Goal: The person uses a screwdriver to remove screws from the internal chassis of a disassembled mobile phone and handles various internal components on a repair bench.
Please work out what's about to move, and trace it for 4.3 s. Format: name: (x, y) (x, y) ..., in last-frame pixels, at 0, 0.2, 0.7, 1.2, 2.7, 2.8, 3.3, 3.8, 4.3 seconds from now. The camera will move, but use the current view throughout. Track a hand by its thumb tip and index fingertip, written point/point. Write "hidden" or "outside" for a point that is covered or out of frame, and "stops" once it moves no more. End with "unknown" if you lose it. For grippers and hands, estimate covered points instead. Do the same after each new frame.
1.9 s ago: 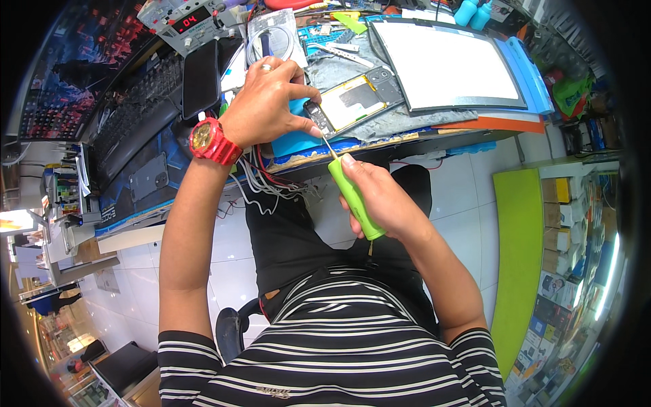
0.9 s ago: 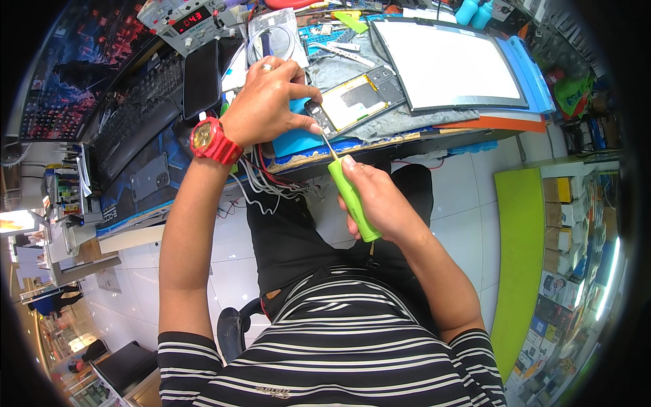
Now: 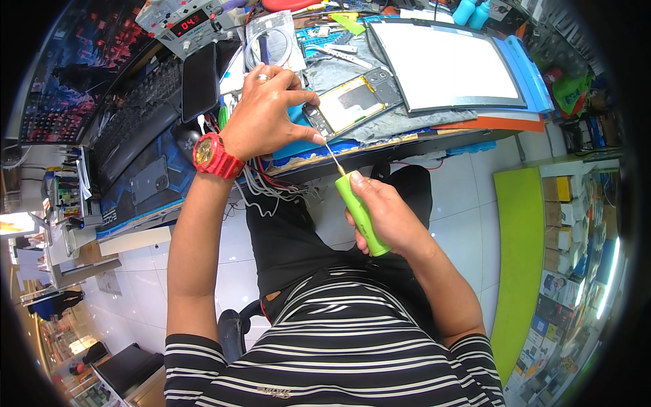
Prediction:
green-handled screwdriver: (360, 210) (360, 210) (355, 205) (351, 195) (354, 186) (362, 180) (376, 172) (371, 174) (350, 187)
disassembled phone chassis: (354, 103) (354, 103) (354, 103) hidden (353, 100) (357, 101) (372, 93) (369, 95) (352, 100)
right hand: (355, 173)/(350, 207) (356, 174)/(351, 207) (351, 167)/(345, 198) (345, 156)/(333, 186) (354, 153)/(338, 175) (362, 146)/(345, 172) (371, 134)/(354, 159) (366, 138)/(350, 161) (351, 148)/(333, 173)

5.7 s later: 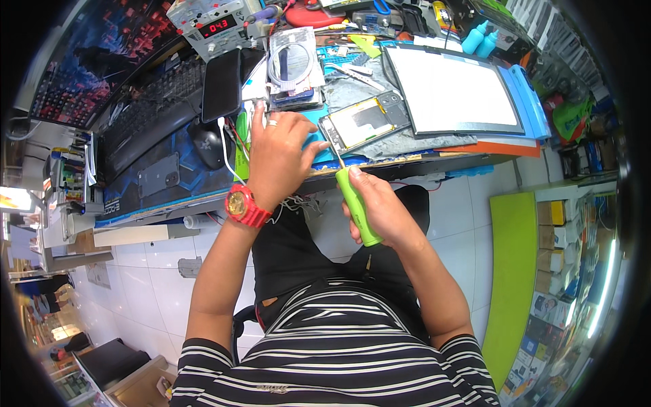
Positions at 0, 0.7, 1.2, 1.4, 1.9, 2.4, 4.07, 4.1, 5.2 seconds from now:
green-handled screwdriver: (355, 202) (364, 205) (388, 228) (389, 235) (388, 242) (401, 240) (414, 219) (415, 219) (393, 246)
disassembled phone chassis: (364, 121) (368, 121) (361, 129) (359, 124) (380, 123) (386, 123) (386, 122) (390, 124) (380, 118)
left hand: (322, 144)/(311, 131) (344, 150)/(336, 131) (360, 170)/(331, 140) (381, 175)/(336, 148) (369, 172)/(373, 127) (381, 174)/(381, 133) (389, 166)/(382, 137) (389, 167)/(381, 138) (365, 175)/(372, 131)
right hand: (354, 167)/(345, 195) (369, 171)/(354, 191) (389, 207)/(379, 212) (392, 216)/(380, 217) (394, 215)/(380, 229) (412, 215)/(389, 219) (423, 196)/(403, 195) (424, 195)/(403, 195) (397, 215)/(372, 230)

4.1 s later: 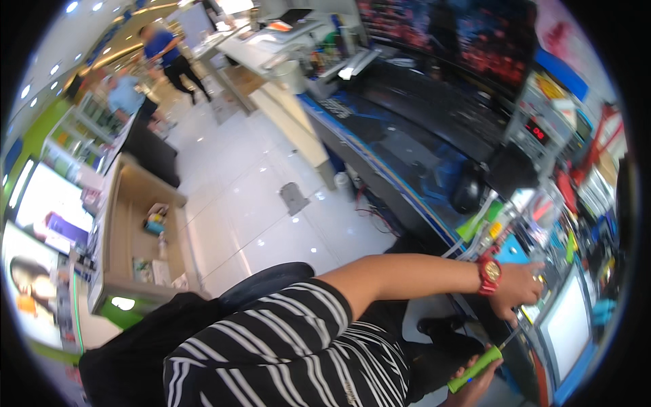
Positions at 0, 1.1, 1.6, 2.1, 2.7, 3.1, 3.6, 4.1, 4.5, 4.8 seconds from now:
green-handled screwdriver: (479, 366) (465, 368) (467, 364) (469, 363) (469, 362) (467, 361) (464, 368) (443, 385) (460, 380) (476, 362)
left hand: (508, 324)/(524, 304) (499, 314)/(528, 297) (502, 313)/(527, 297) (502, 312)/(528, 297) (502, 310)/(527, 296) (500, 311)/(527, 297) (510, 306)/(527, 298) (510, 300)/(537, 300) (501, 297)/(527, 289) (507, 309)/(534, 290)
right hand: (501, 360)/(490, 346) (488, 355)/(466, 346) (492, 352)/(469, 345) (493, 351)/(470, 344) (494, 351)/(472, 343) (490, 349)/(469, 342) (489, 357)/(466, 347) (460, 378)/(446, 369) (479, 374)/(464, 368) (499, 349)/(477, 350)

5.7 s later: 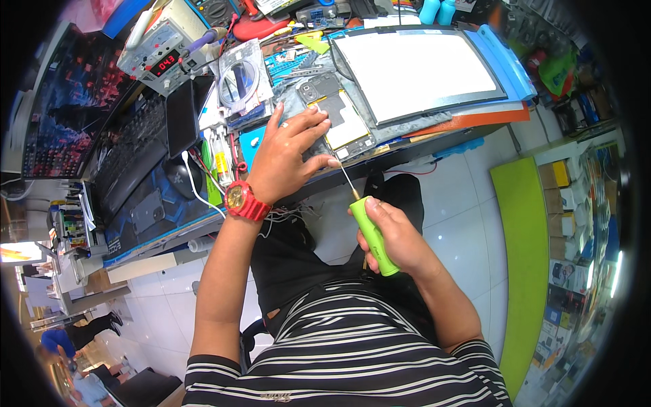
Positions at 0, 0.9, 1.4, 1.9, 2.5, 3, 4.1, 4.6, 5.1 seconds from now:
green-handled screwdriver: (370, 232) (371, 235) (372, 235) (370, 231) (371, 227) (374, 223) (366, 218) stops
right hand: (371, 198)/(351, 217) (374, 200)/(350, 221) (375, 198)/(351, 220) (371, 194)/(347, 217) (373, 191)/(349, 211) (376, 187)/(353, 208) (366, 183)/(345, 206) stops

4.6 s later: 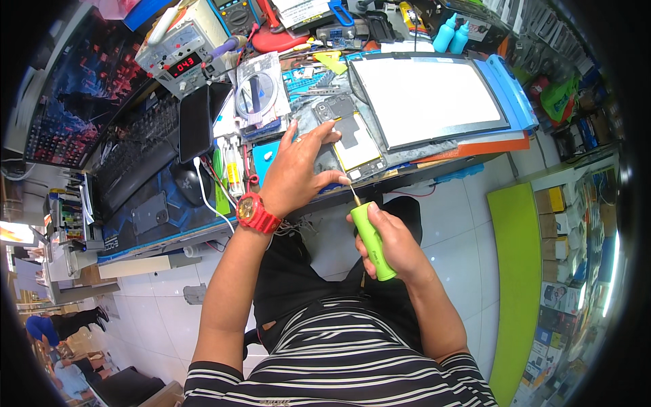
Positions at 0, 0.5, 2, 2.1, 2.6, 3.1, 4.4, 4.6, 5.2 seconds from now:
green-handled screwdriver: (369, 237) (368, 236) (366, 234) (366, 235) (379, 235) (375, 248) (350, 221) (353, 110) (327, 40)
right hand: (374, 203)/(349, 223) (374, 202)/(349, 223) (370, 200)/(348, 220) (370, 200)/(348, 219) (380, 205)/(367, 222) (376, 226)/(364, 226) (339, 205)/(342, 188) (339, 117)/(358, 101) (339, 50)/(330, 33)

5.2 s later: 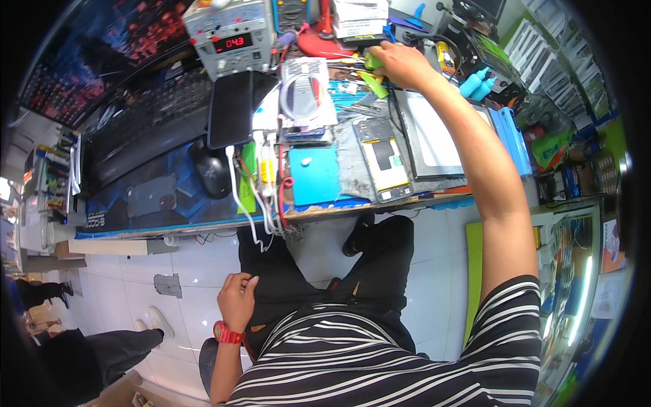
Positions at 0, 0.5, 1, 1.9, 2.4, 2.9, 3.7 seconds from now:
green-handled screwdriver: (373, 61) (396, 72) stops
left hand: (256, 281)/(248, 281) (347, 261)/(337, 246) (377, 188)/(364, 168) (356, 278)/(344, 271) (331, 276)/(328, 273) (321, 286)/(320, 281) (308, 288)/(308, 283)
right hand: (380, 72)/(376, 55) (419, 87)/(423, 70) (492, 164)/(506, 162) (492, 150)/(499, 147) (499, 119)/(496, 111) (505, 137)/(501, 130) (422, 122)/(418, 110)

